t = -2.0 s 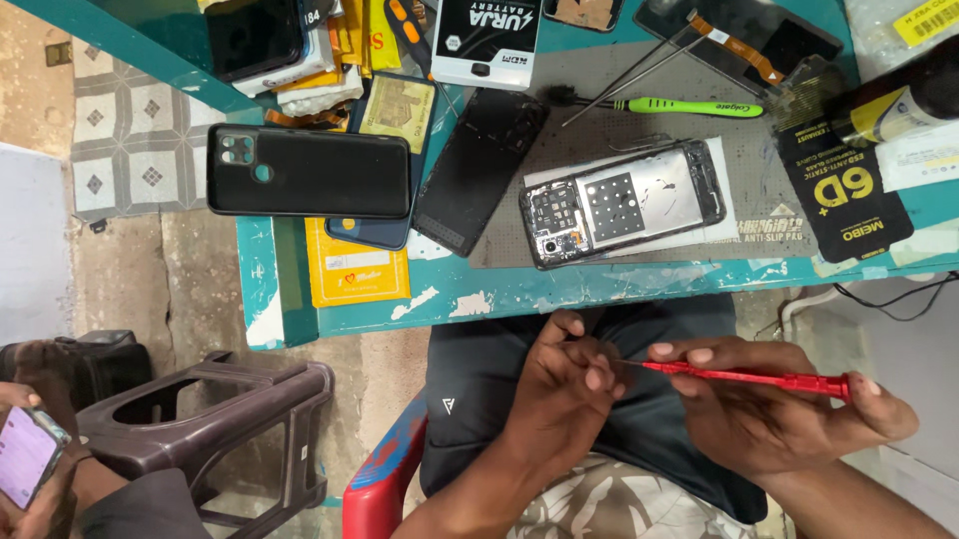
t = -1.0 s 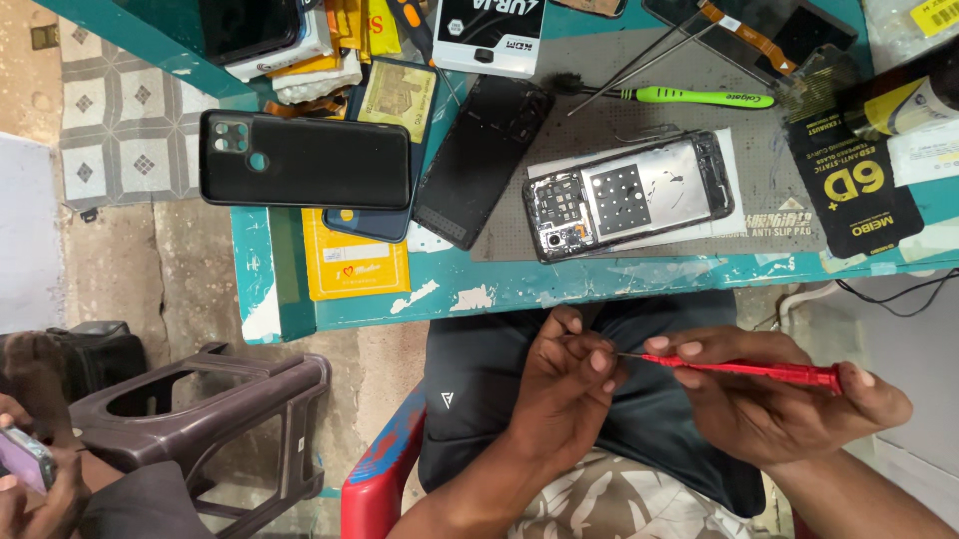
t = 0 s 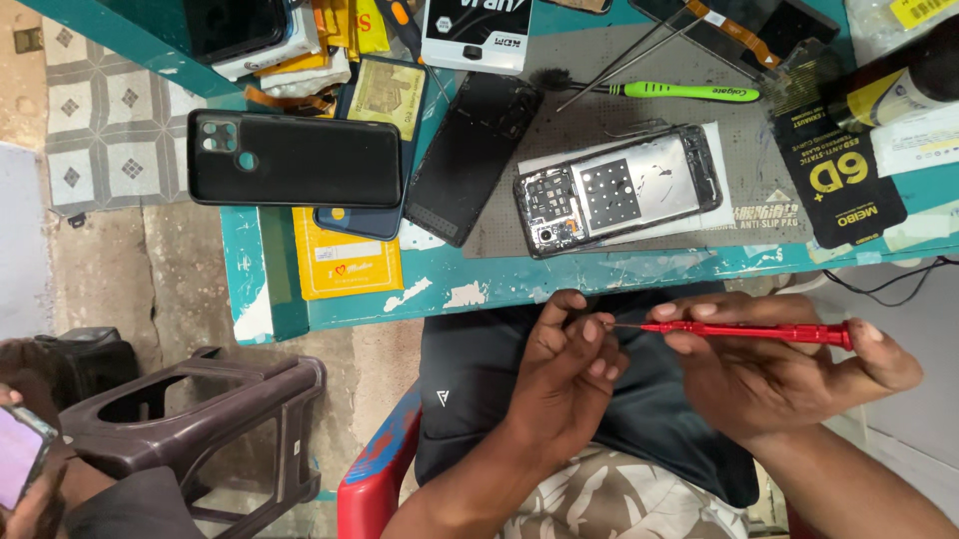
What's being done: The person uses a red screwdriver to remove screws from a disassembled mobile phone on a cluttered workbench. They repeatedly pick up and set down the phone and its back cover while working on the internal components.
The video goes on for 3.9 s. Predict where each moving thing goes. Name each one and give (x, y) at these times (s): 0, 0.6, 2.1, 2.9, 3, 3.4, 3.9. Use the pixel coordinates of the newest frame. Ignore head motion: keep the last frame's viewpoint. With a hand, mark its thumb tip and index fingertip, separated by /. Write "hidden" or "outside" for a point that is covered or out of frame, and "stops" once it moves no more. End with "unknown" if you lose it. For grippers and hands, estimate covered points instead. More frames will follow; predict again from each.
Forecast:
red screwdriver: (742, 331) (739, 341) (752, 290) (555, 148) (554, 148) (557, 147) (550, 144)
left hand: (589, 325)/(582, 304) (586, 319)/(571, 311) (602, 301)/(546, 285) (525, 190)/(496, 134) (525, 188)/(496, 132) (524, 188)/(490, 132) (527, 192)/(485, 128)
right hand: (818, 332)/(738, 304) (848, 334)/(708, 332) (659, 285)/(805, 255) (558, 173)/(565, 113) (558, 172)/(564, 117) (557, 173)/(568, 115) (550, 178)/(551, 112)

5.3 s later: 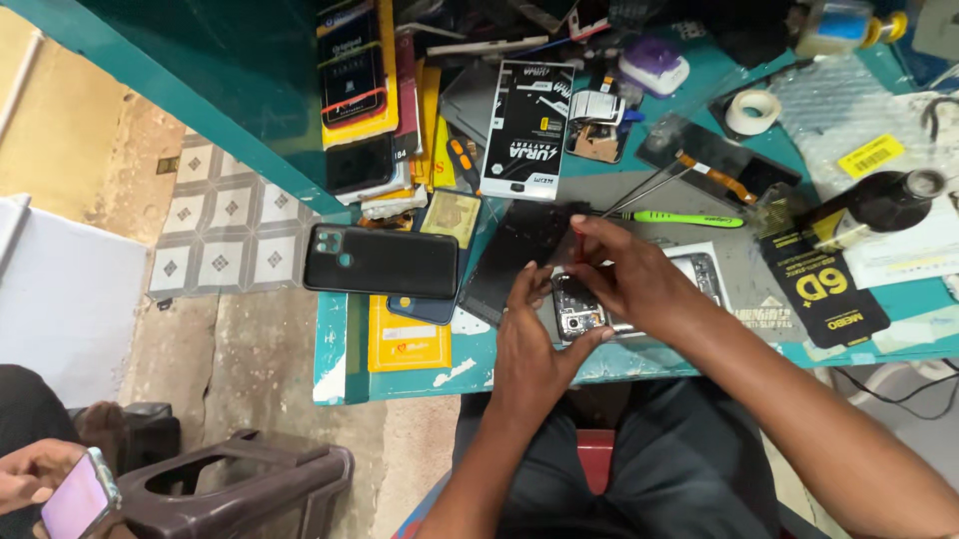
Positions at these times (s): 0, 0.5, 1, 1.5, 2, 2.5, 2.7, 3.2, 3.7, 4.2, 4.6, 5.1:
red screwdriver: (578, 246) (567, 250) (795, 249) (775, 266) (767, 268) (764, 271) (768, 269) (754, 365) (726, 384) (670, 332) (613, 306) (608, 306)
left hand: (612, 336)/(526, 262) (610, 334)/(528, 263) (518, 271)/(494, 245) (521, 219)/(520, 216) (554, 209)/(559, 205) (546, 217)/(554, 210) (547, 209)/(547, 202) (590, 398)/(567, 377) (627, 426)/(594, 377) (614, 359)/(575, 327) (593, 330)/(566, 289) (594, 328)/(561, 289)
right hand: (572, 271)/(578, 213) (567, 280)/(563, 224) (727, 276)/(859, 252) (715, 291)/(829, 261) (708, 294)/(820, 256) (701, 297)/(811, 249) (705, 295)/(816, 254) (686, 391)/(821, 351) (668, 414)/(787, 360) (645, 366)/(709, 307) (616, 326)/(627, 286) (611, 325)/(619, 284)

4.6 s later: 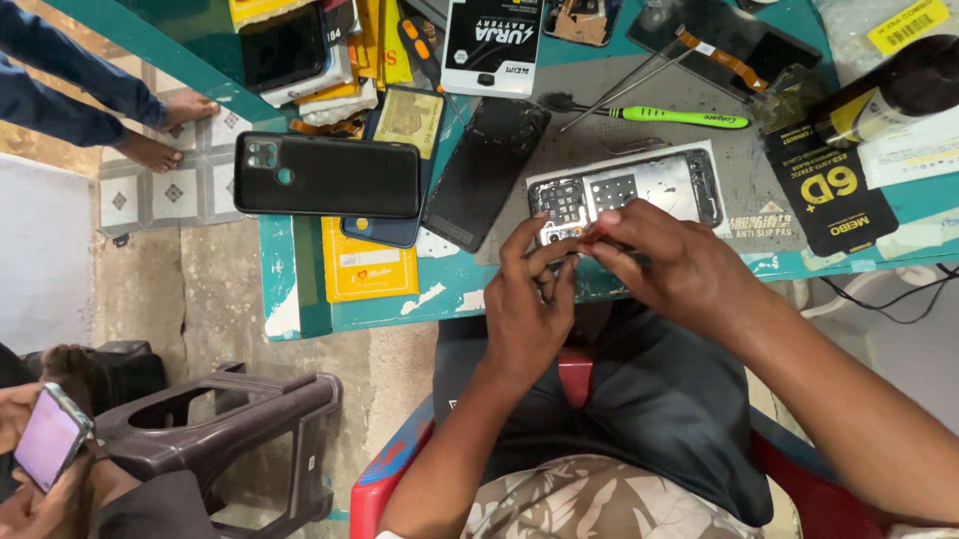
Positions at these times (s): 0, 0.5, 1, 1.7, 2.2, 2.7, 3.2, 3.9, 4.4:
red screwdriver: (592, 234) (586, 234) (583, 221) (576, 236) (578, 241) (644, 103) (645, 85) (638, 111) (675, 122)
smartphone with pale gold edge: hidden hidden hidden outside outside outside outside outside (510, 235)
left hand: (571, 261)/(538, 215) (572, 259)/(533, 215) (589, 265)/(521, 174) (584, 260)/(511, 175) (585, 260)/(515, 178) (603, 263)/(531, 185) (7, 314)/outside outside (513, 297)/(476, 207)
right hand: (597, 256)/(609, 209) (590, 255)/(599, 207) (584, 253)/(593, 203) (579, 266)/(588, 213) (579, 267)/(584, 223) (650, 152)/(676, 74) (686, 110)/(704, 87) (675, 109)/(694, 94) (640, 251)/(629, 192)

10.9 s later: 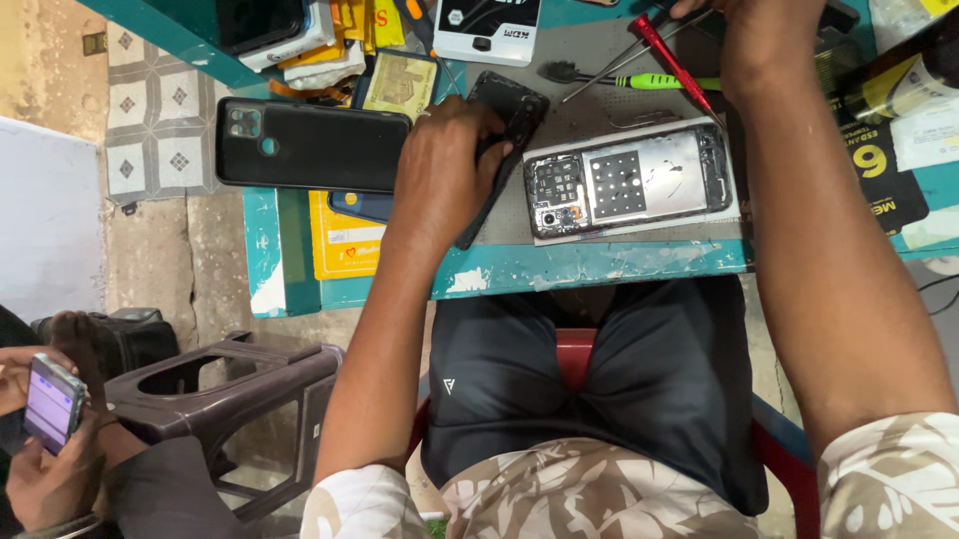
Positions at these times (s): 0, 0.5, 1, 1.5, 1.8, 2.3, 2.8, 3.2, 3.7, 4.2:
disassembled phone with exposed internals: (626, 181) (626, 181) (626, 181) (626, 181) (626, 181) (626, 181) (626, 181) (626, 181) (635, 190) (698, 92)
black phone back cover: (498, 150) (498, 151) (484, 138) (491, 148) (469, 139) (515, 202) (520, 209) (458, 182) (474, 189) (477, 186)
left hand: (503, 145)/(493, 128) (500, 135)/(485, 93) (471, 148)/(454, 126) (473, 155)/(472, 137) (462, 134)/(445, 112) (512, 195)/(504, 176) (515, 208)/(505, 187) (451, 175)/(439, 156) (452, 166)/(425, 133) (561, 211)/(545, 185)

